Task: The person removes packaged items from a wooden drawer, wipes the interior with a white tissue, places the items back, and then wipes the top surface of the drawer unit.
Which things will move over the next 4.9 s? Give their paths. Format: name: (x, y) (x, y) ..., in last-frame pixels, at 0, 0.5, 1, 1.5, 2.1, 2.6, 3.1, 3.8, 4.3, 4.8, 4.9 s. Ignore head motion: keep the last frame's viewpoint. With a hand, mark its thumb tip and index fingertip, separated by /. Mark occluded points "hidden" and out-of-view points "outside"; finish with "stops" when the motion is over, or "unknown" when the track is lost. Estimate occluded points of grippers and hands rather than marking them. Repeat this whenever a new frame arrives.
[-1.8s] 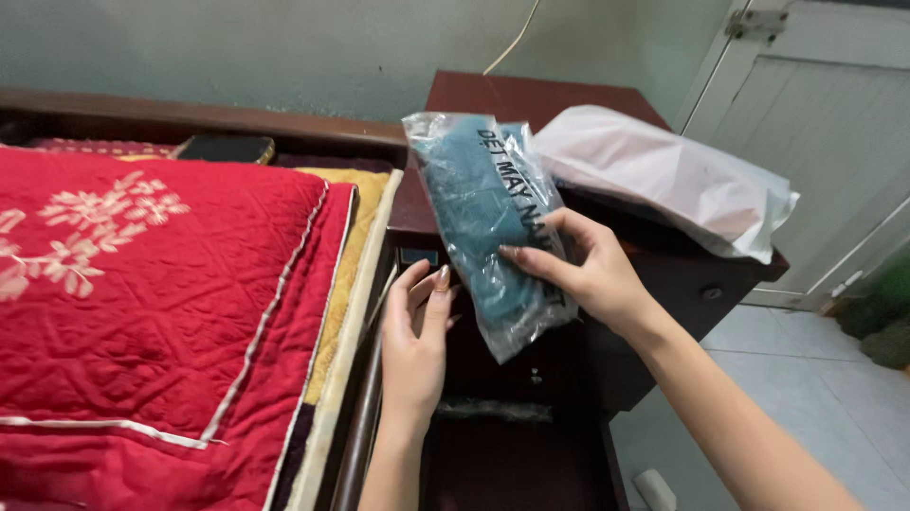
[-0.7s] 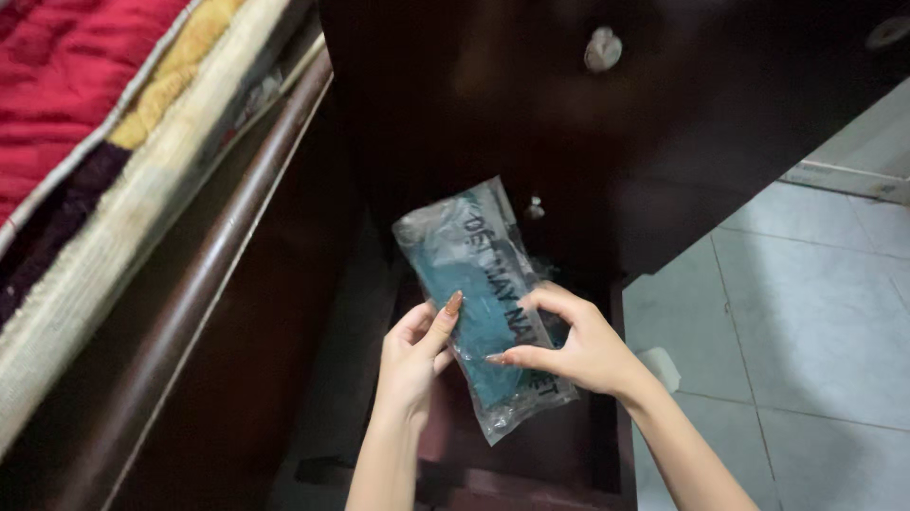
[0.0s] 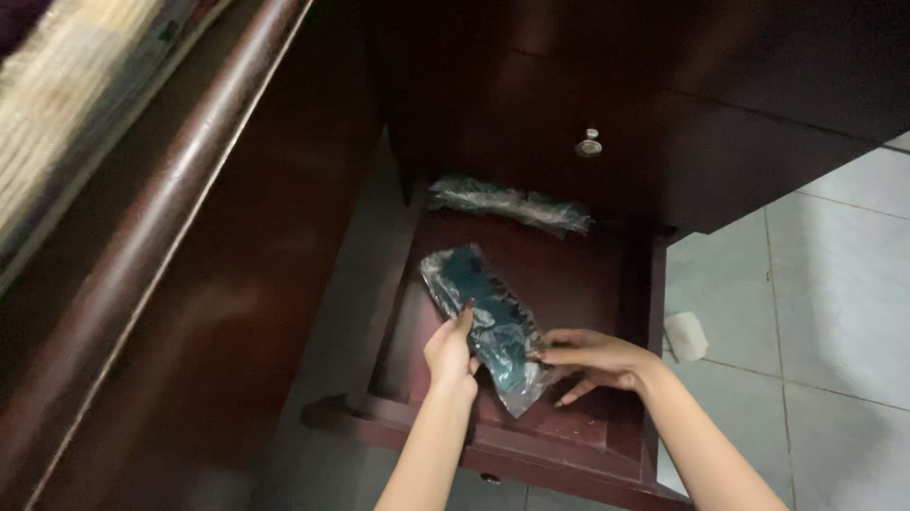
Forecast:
teal cloth in clear plastic packet: (486, 326) (496, 277) (500, 254) (501, 246) (555, 308) stops
frosted white zip bag with contents: hidden hidden hidden hidden hidden hidden outside outside outside (576, 202) (556, 218)
left hand: (468, 310)/(473, 310) (465, 297)/(462, 292) (465, 286)/(456, 279) (464, 266)/(463, 264) (533, 82)/(537, 109) outside outside outside (499, 23)/(529, 37) (443, 250)/(460, 232) (439, 265)/(454, 245)
right hand: (541, 354)/(533, 357) (575, 300)/(578, 283) (566, 281)/(564, 267) (582, 269)/(584, 251) (838, 127)/(801, 153) outside outside outside outside (799, 153)/(716, 147) (750, 172)/(683, 172)

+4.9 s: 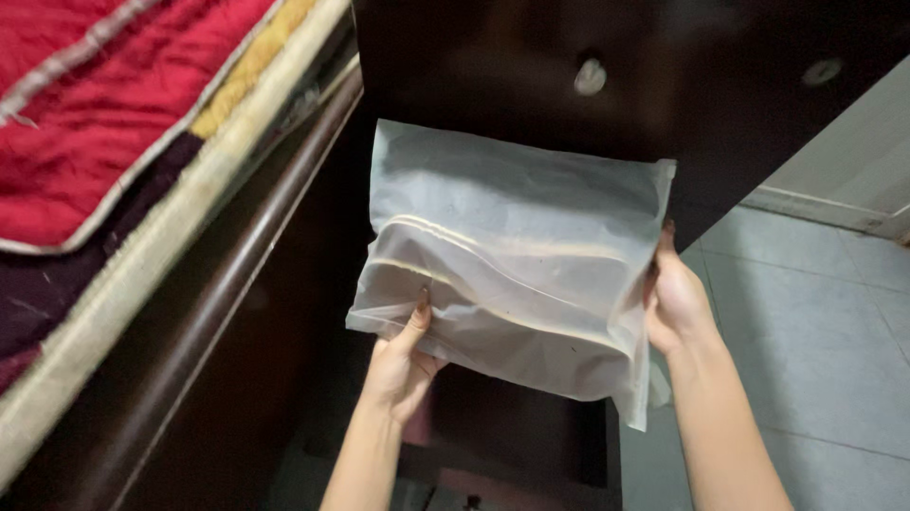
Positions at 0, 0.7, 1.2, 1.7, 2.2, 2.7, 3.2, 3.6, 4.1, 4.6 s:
frosted white zip bag with contents: (512, 264) (495, 341) (499, 339) (495, 349) (491, 367) (484, 369) stops
dark red wooden drawer: (505, 433) (505, 433) (505, 433) (505, 433) (505, 433) (505, 433) (485, 389) (486, 405) (492, 394) (498, 378)
left hand: (420, 305)/(434, 288) (435, 359)/(448, 353) (405, 352)/(409, 367) (427, 334)/(389, 318) (429, 334)/(389, 313) (421, 341)/(405, 316) (383, 346)/(366, 326) (391, 367)/(354, 334) (405, 348)/(366, 314) (423, 358)/(390, 314)
right hand: (666, 224)/(620, 224) (600, 306)/(590, 302) (598, 300)/(588, 308) (591, 308)/(584, 316) (550, 319)/(581, 307) (547, 344)/(586, 319) (593, 345)/(612, 339) (602, 373)/(617, 378) (608, 357)/(622, 362) (602, 329)/(619, 337)

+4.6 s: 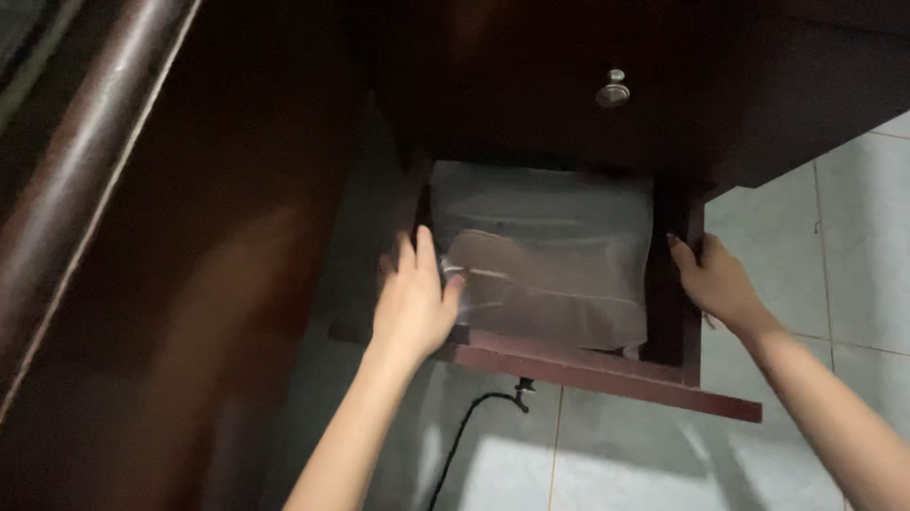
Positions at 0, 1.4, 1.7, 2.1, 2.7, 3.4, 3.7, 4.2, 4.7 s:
dark red wooden drawer: (547, 309) (563, 237) (565, 213) (555, 168) (572, 148) stops
folded white tissue: (726, 286) (726, 286) (726, 286) (726, 286) (726, 286) (709, 284) (733, 294) (714, 284) (662, 277)
left hand: (457, 280)/(416, 229) (500, 270)/(492, 260) (501, 238)/(495, 223) (507, 187)/(498, 165) (529, 204)/(526, 195) (580, 250)/(576, 246) (585, 255)/(582, 253) (643, 296)/(644, 279) (634, 274)/(643, 263)
right hand: (677, 241)/(696, 249) (651, 289)/(782, 225) (656, 256)/(782, 198) (656, 198)/(734, 157) (756, 218)/(760, 204) (694, 301)/(708, 294) (734, 310)/(722, 301) (712, 296)/(691, 287) (669, 291)/(654, 268)

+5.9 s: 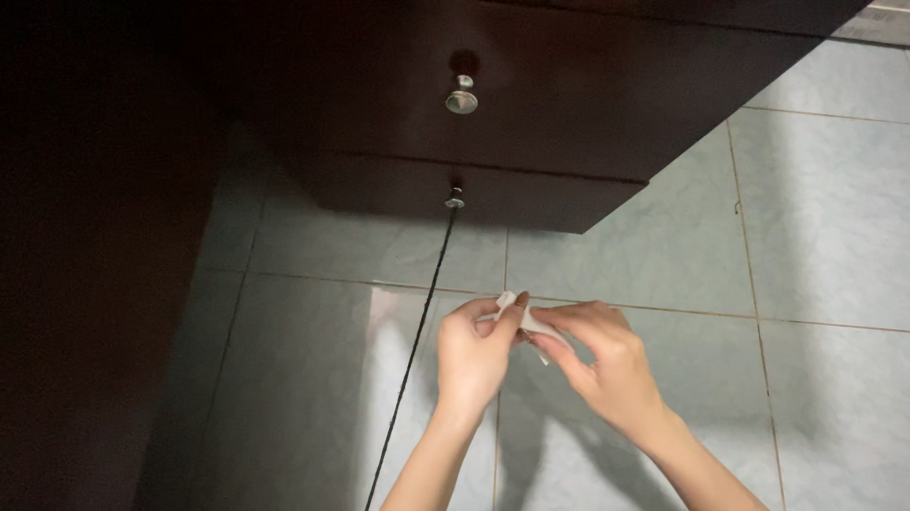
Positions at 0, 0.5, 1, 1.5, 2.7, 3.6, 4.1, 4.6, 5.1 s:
folded white tissue: (526, 321) (545, 318) (532, 322) (519, 321) outside outside outside outside outside
left hand: (519, 302)/(518, 306) (517, 313)/(536, 303) (516, 323)/(533, 321) (506, 302)/(503, 308) outside outside outside outside outside
right hand: (541, 343)/(541, 315) (560, 315)/(550, 304) (554, 328)/(546, 309) (522, 353)/(524, 312) outside outside outside outside outside

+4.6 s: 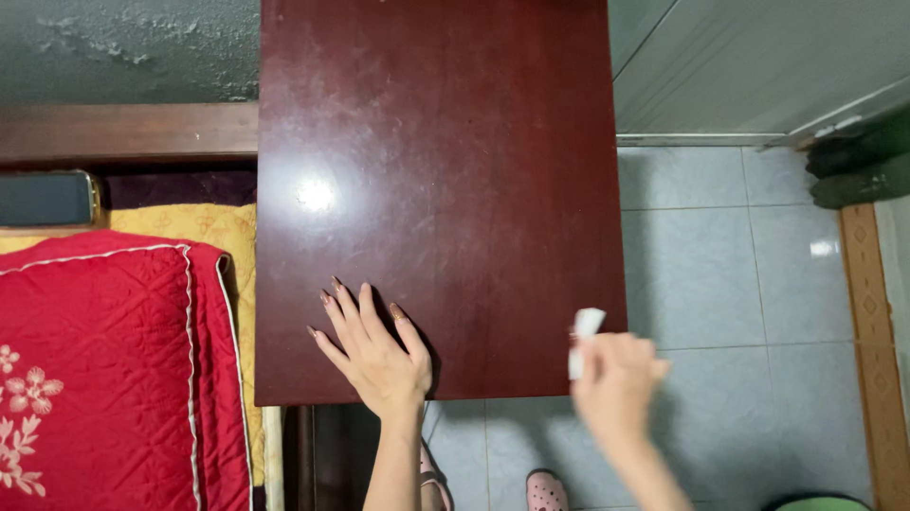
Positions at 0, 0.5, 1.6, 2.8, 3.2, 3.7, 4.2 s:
folded white tissue: (583, 338) (603, 362) (480, 355) (222, 331) (217, 327) (360, 308) (193, 311)
left hand: (397, 311)/(363, 285) (377, 324)/(343, 293) (266, 333)/(213, 299) (141, 344)/(118, 316) (141, 344)/(125, 320) (185, 341)/(182, 312) (173, 329)/(178, 298)
right hand: (586, 348)/(586, 346) (599, 368)/(604, 374) (471, 362)/(474, 367) (218, 352)/(229, 360) (207, 349)/(216, 356) (349, 313)/(355, 322) (196, 327)/(208, 328)

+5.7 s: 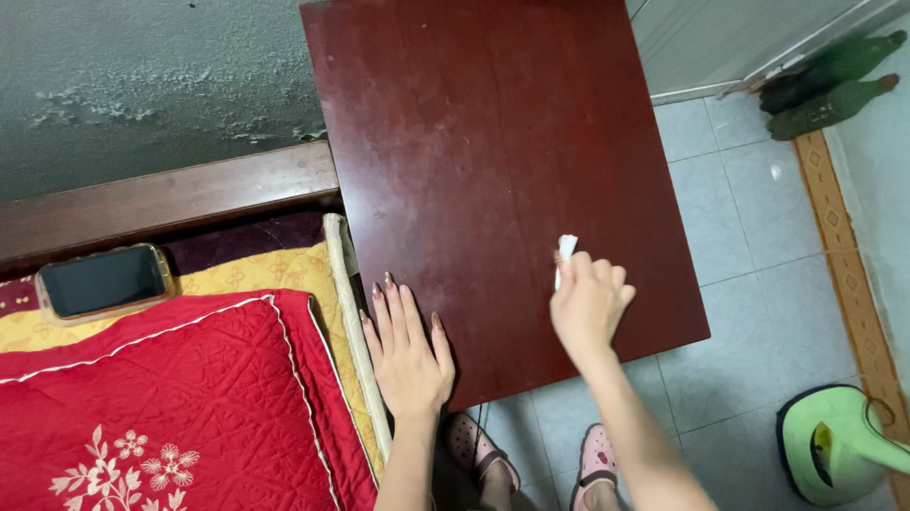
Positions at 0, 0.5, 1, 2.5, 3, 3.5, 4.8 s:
folded white tissue: (564, 255) (547, 265) (485, 292) (656, 190) (640, 254) (632, 205) (646, 99)
left hand: (433, 321)/(399, 286) (427, 321)/(402, 285) (429, 312)/(406, 278) (557, 235)/(551, 194) (560, 206)/(552, 163) (572, 186)/(560, 146) (558, 137)/(529, 122)
right hand: (558, 265)/(563, 269) (563, 283)/(560, 279) (497, 309)/(498, 310) (672, 199)/(667, 204) (656, 259)/(663, 263) (650, 215)/(656, 221) (661, 100)/(660, 106)

